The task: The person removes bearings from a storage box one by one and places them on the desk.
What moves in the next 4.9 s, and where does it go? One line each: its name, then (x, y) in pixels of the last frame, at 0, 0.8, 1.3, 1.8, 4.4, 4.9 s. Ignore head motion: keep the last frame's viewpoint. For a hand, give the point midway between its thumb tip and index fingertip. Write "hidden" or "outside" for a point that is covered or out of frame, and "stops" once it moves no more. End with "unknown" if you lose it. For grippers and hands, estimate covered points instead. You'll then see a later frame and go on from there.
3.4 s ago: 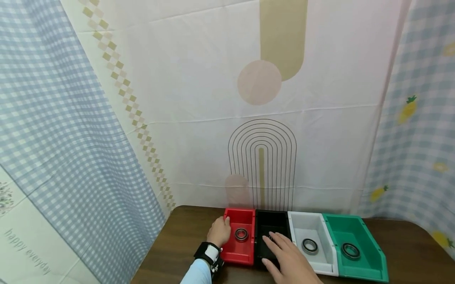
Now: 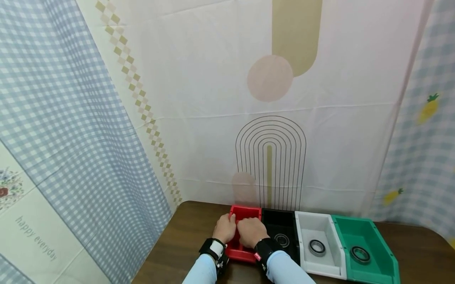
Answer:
right hand: (245, 235) (245, 236) (240, 232) (239, 235) outside outside

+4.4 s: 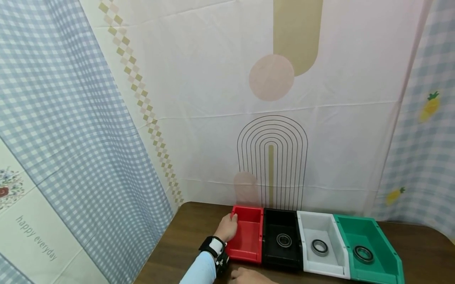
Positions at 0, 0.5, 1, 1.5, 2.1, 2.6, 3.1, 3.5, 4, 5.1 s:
left hand: (239, 217) (239, 217) (238, 217) (235, 214) (250, 228) (253, 229) (257, 228) (267, 219) (267, 217) (264, 216)
right hand: outside outside outside (234, 276) (291, 233) (300, 237) (300, 237) (300, 237) (301, 239) (295, 240)

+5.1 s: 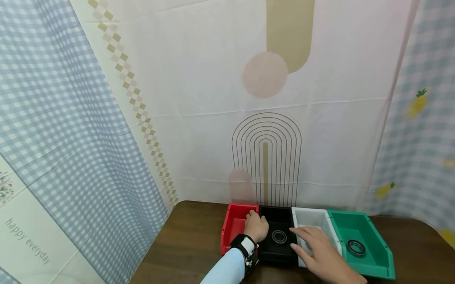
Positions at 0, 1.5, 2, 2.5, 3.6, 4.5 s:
right hand: (290, 236) (273, 232) (273, 235) (277, 240) (278, 241) (271, 232)

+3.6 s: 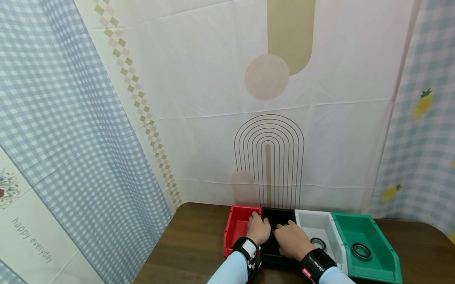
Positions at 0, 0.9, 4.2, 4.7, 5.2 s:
right hand: (281, 243) (274, 234) unknown

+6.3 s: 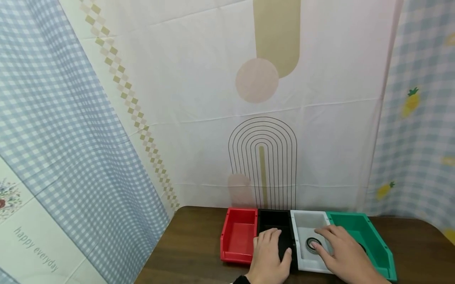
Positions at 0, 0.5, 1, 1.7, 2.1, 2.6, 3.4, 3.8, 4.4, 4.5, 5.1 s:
left hand: (288, 239) (298, 235) (302, 230) (296, 228) stops
right hand: (312, 238) (318, 238) (317, 236) (315, 242) (317, 241) (315, 250) (309, 249) (305, 244) (308, 248) stops

